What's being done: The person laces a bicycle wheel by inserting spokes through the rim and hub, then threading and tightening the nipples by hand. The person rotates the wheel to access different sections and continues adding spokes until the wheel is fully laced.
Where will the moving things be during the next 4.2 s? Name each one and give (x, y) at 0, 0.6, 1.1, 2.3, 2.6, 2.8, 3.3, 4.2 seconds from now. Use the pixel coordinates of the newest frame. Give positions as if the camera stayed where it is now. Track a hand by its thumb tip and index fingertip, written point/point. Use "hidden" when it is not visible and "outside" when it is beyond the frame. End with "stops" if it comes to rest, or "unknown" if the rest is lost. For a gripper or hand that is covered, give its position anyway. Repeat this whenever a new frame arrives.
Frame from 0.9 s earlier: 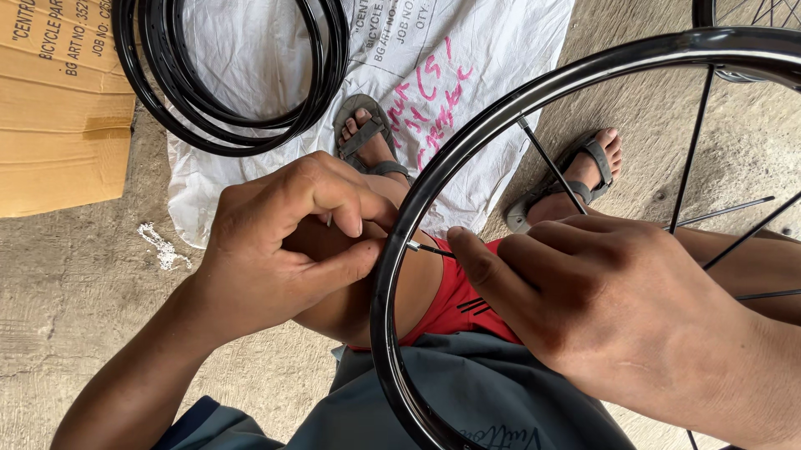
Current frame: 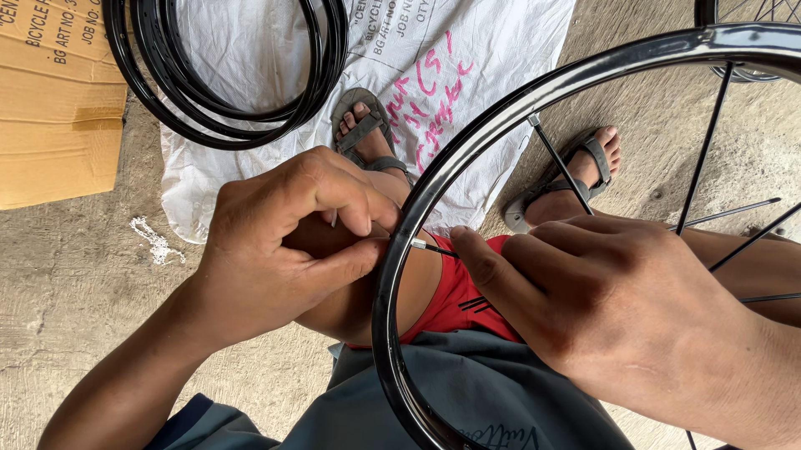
partly laced black bicycle wheel: (667, 266) (666, 264) (663, 263) (658, 261) (657, 259) (659, 261) (658, 261) (675, 281)
left hand: (385, 245)/(355, 214) (388, 248)/(388, 192) (386, 248)/(391, 188) (390, 244)/(414, 149) (392, 241)/(419, 154) (389, 240)/(412, 148) (394, 243)/(423, 138) (425, 273)/(400, 272)
right hand: (528, 292)/(478, 234) (531, 291)/(477, 232) (524, 288)/(481, 235) (532, 296)/(483, 232) (527, 296)/(486, 237) (525, 296)/(487, 238) (528, 286)/(484, 233) (544, 307)/(552, 293)

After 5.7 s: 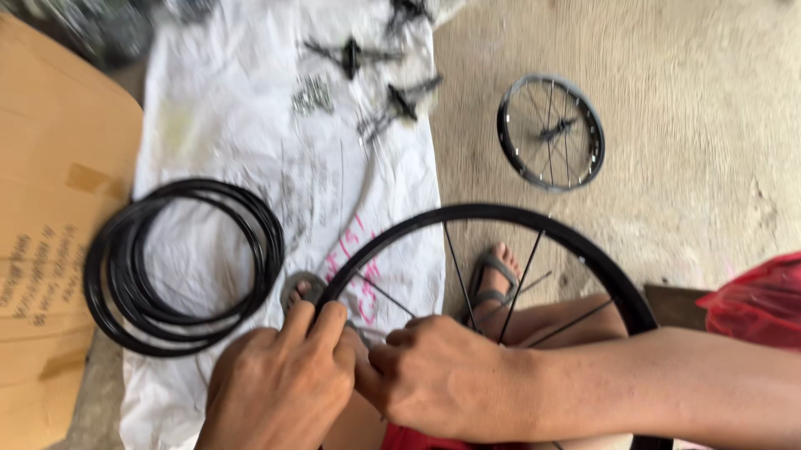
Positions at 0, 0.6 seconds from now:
right hand: (396, 397)/(372, 360) (414, 399)/(411, 379)

